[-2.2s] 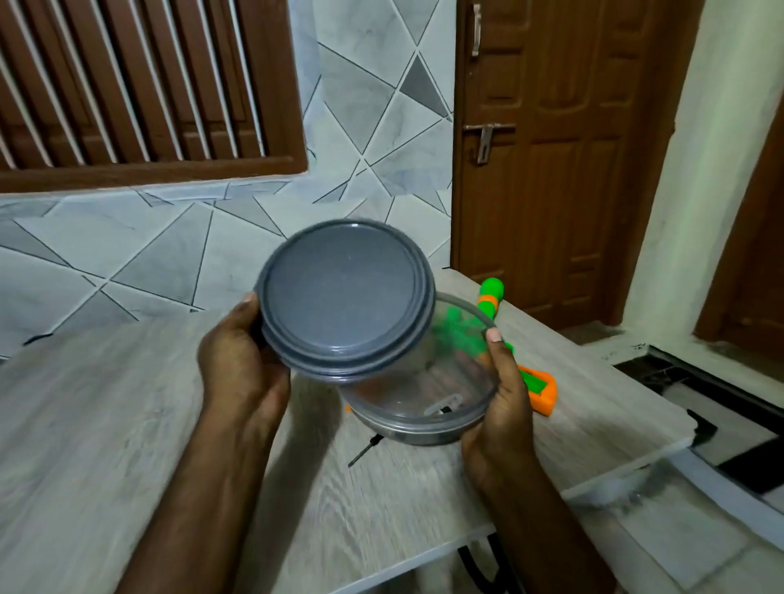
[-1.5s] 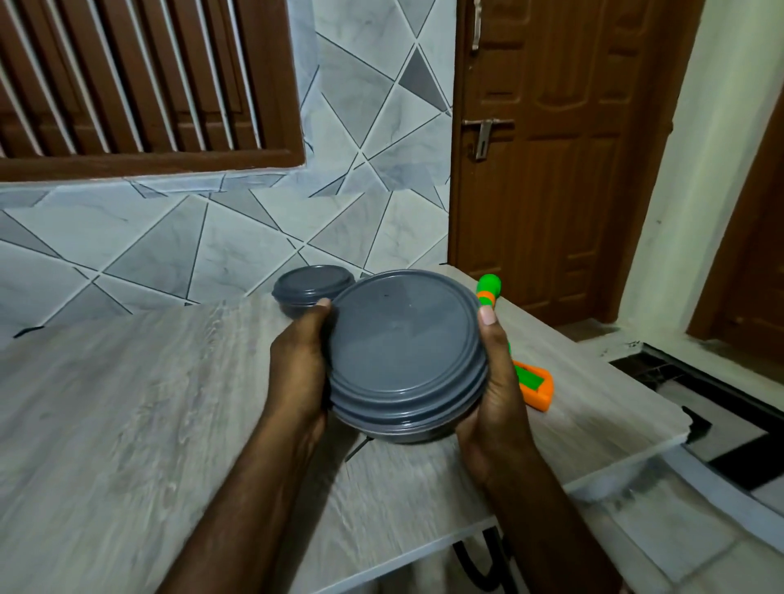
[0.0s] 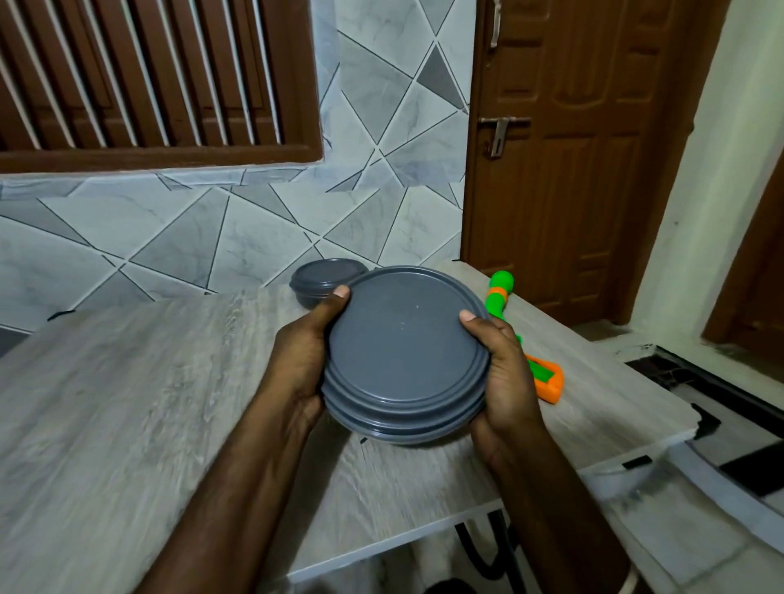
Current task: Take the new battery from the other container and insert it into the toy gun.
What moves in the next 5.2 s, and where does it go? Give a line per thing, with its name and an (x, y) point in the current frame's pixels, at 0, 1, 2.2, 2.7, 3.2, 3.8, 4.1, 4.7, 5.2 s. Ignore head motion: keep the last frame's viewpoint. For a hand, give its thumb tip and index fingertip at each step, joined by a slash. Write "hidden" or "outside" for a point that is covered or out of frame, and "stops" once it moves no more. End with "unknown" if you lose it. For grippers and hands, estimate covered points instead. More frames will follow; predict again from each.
large grey lid: (405, 339) (302, 299) (115, 299) stops
large clear container: (404, 432) (306, 384) (126, 335) (116, 337) stops
small grey lid: (327, 274) (327, 274) (327, 274) (327, 274) (328, 272) (296, 296) (268, 362) (261, 382) (268, 382)
small clear container: (307, 299) (307, 299) (307, 299) (307, 299) (331, 300) (299, 351) (263, 437) (257, 451) (260, 452)
left hand: (353, 293)/(369, 306) (234, 282)/(256, 284) (55, 303)/(46, 330) (249, 243)/(241, 242) (309, 269)/(304, 281) (253, 286)/(260, 282) (219, 340)/(228, 340) (218, 352)/(222, 371) (249, 344)/(208, 366)
right hand: (455, 319)/(458, 311) (344, 261)/(346, 268) (153, 292)/(153, 291) (327, 243)/(345, 239) (344, 269)/(355, 277) (322, 283)/(354, 285) (301, 346)/(329, 346) (297, 357)/(328, 339) (314, 355)/(320, 343)

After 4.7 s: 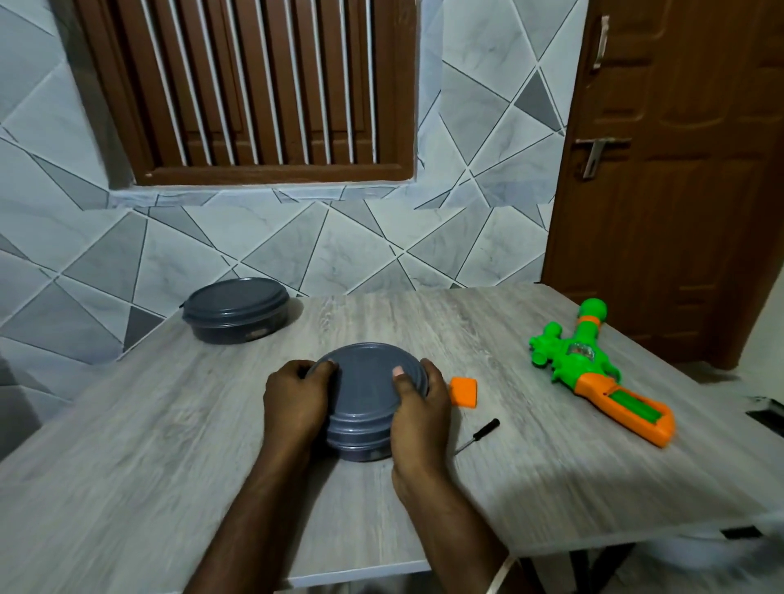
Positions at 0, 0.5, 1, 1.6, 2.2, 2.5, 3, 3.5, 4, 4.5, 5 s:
small grey lid: (366, 383) (372, 383) (380, 374) (372, 377) (378, 375) (379, 373) (354, 340) (273, 303) (277, 351) (222, 383) (230, 383)
small clear container: (361, 446) (363, 447) (370, 442) (368, 443) (371, 447) (371, 449) (381, 415) (374, 390) (370, 395) (365, 403) (367, 380)
left hand: (332, 352)/(330, 369) (358, 348)/(317, 363) (380, 338)/(332, 363) (372, 342)/(323, 362) (379, 318)/(332, 349) (371, 312)/(332, 342) (302, 301)/(307, 323) (279, 312)/(270, 308) (288, 355)/(287, 337) (288, 364)/(295, 367) (300, 351)/(305, 359)
right hand: (400, 365)/(425, 351) (415, 365)/(418, 354) (419, 361)/(430, 351) (433, 360)/(430, 346) (453, 350)/(420, 346) (455, 349)/(409, 354) (416, 363)/(414, 357) (425, 381)/(419, 363) (426, 377)/(430, 359) (409, 371)/(419, 349) (297, 439)/(310, 399)

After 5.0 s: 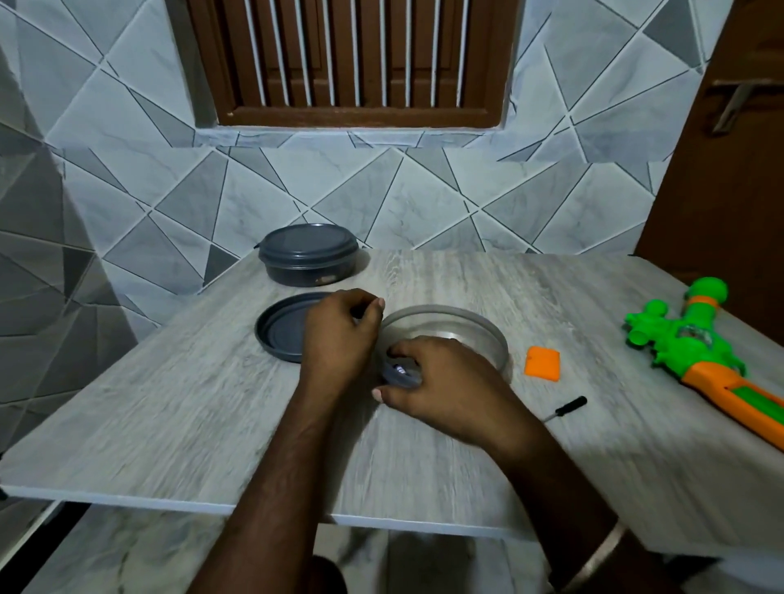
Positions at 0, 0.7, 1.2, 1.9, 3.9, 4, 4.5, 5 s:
small clear container: (446, 336) (453, 339) (453, 339) (453, 339) (448, 356) stops
blue batteries: (401, 369) hidden hidden hidden (679, 389) (672, 383) (642, 361) (649, 364)
green and orange toy gun: (695, 344) (695, 344) (695, 344) (695, 344) (695, 344) (695, 344) (679, 343) (672, 339)
left hand: (377, 297)/(380, 306) (403, 310)/(405, 312) (401, 310)/(405, 310) (402, 310)/(404, 311) (711, 357)/(732, 350) (714, 366)/(739, 359) (664, 353)/(682, 369) (677, 361)/(689, 368)
right hand: (372, 384)/(384, 347) (391, 394)/(388, 359) (392, 393)/(382, 356) (394, 393)/(395, 374) (781, 275)/(713, 291) outside/(710, 296) (733, 356)/(753, 405) (693, 384)/(728, 386)

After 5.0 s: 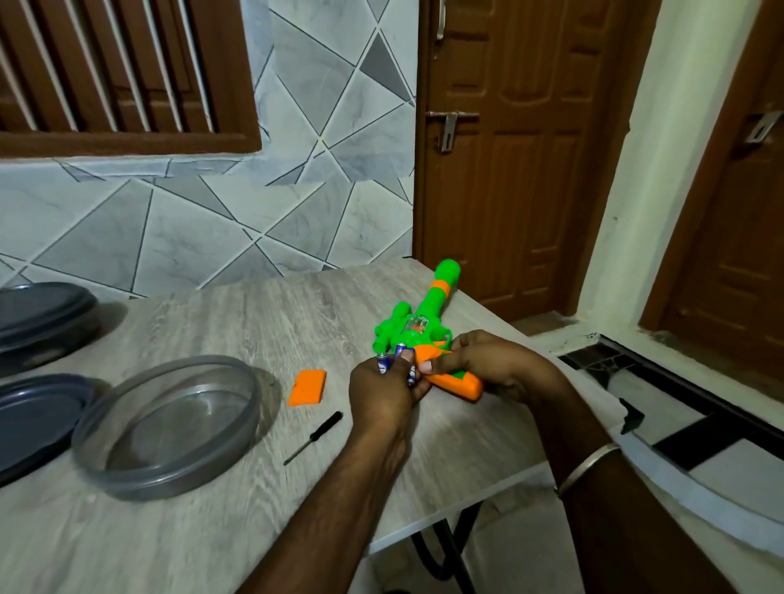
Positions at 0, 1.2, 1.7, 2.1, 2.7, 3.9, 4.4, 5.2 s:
blue batteries: (396, 360) (387, 338) (400, 350) (398, 349) (381, 349) (416, 368) (410, 360) (382, 355)
green and orange toy gun: (421, 329) (444, 273) (447, 271) (448, 277) (448, 284) (441, 286) (432, 296) (437, 309)
left hand: (407, 353)/(416, 357) (399, 344)/(405, 334) (412, 355)/(416, 355) (405, 357)/(415, 356) (398, 343)/(389, 339) (431, 370)/(432, 354) (411, 356)/(417, 353) (381, 329)/(391, 341)
right hand: (419, 371)/(442, 364) (435, 327)/(410, 325) (439, 324)/(411, 313) (439, 327)/(407, 324) (438, 328)/(406, 325) (439, 329)/(409, 330) (429, 338)/(393, 329) (431, 336)/(397, 340)

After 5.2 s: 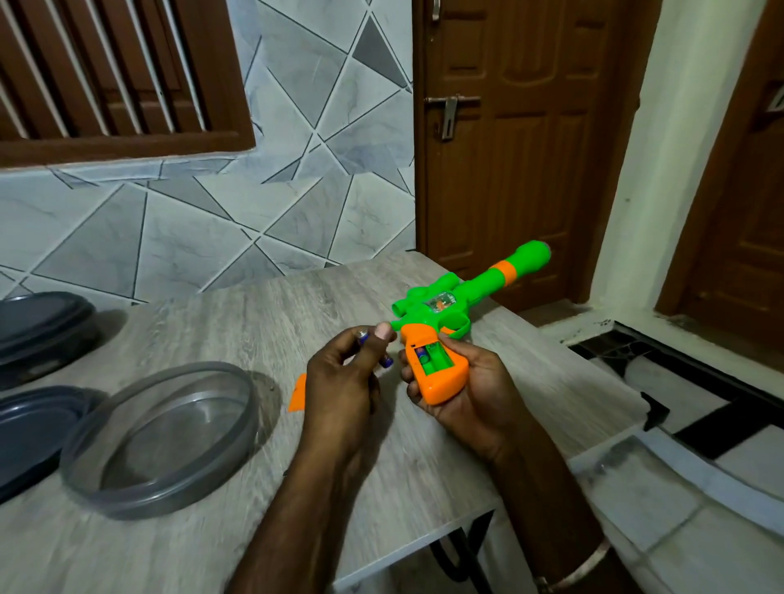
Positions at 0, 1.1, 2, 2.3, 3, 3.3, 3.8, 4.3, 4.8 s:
blue batteries: (382, 356) (410, 364) (419, 370) (411, 371) (419, 351) (419, 348) (437, 365) (441, 372) (443, 374)
green and orange toy gun: (442, 304) (444, 294) (449, 285) (448, 284) (451, 275) (441, 276) (436, 282) stops
left hand: (380, 329)/(392, 341) (434, 354)/(428, 350) (442, 365)/(449, 376) (434, 358)/(435, 368) (402, 334)/(393, 310) (410, 337)/(403, 311) (435, 345)/(429, 331) (433, 345)/(435, 342) (429, 346)/(436, 349)

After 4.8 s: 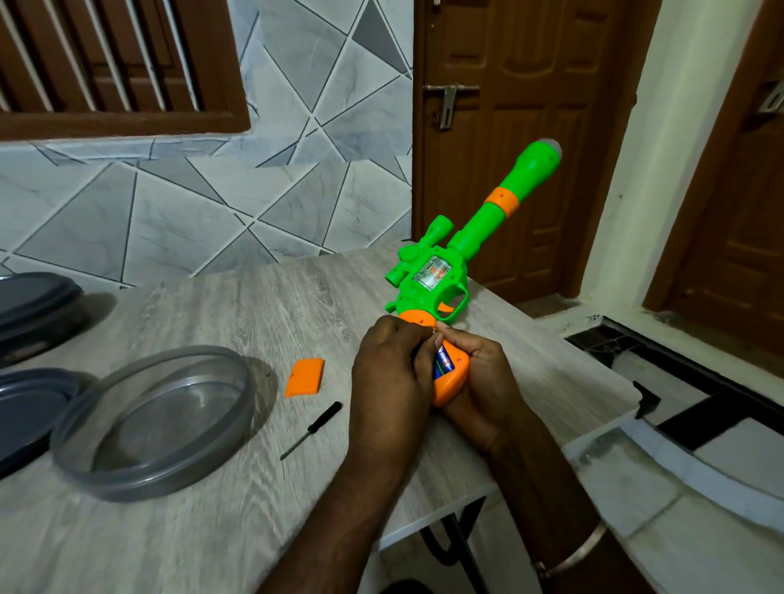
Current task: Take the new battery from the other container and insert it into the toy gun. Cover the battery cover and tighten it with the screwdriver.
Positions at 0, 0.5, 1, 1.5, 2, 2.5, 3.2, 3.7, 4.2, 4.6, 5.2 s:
blue batteries: (442, 360) (446, 352) (413, 344) (400, 353) (403, 354) (413, 348) (423, 345) (419, 343) (418, 344) (422, 348) hidden
green and orange toy gun: (435, 273) (443, 274) (415, 264) (399, 270) (408, 274) (426, 274) (440, 277) (442, 269) (452, 271) (442, 272) (439, 275)
orange battery cover: (305, 376) (305, 376) (313, 369) (319, 364) (338, 341) (359, 314) (395, 328) (375, 331) (383, 341) (395, 350) (403, 344)
left hand: (429, 333)/(436, 335) (438, 350)/(443, 346) (320, 339)/(322, 324) (322, 365)/(308, 353) (325, 367)/(315, 361) (338, 334)/(350, 296) (387, 341)/(389, 320) (366, 330)/(372, 333) (376, 341)/(377, 346) (391, 347)/(378, 352) (396, 342)/(381, 362)
right hand: (435, 325)/(403, 325) (439, 321)/(408, 321) (412, 313)/(371, 314) (397, 319)/(355, 323) (401, 322)/(361, 326) (414, 317)/(376, 322) (428, 317)/(392, 312) (430, 315)/(397, 313) (433, 317)/(403, 312) (425, 320)/(396, 318) (417, 318)/(384, 320)

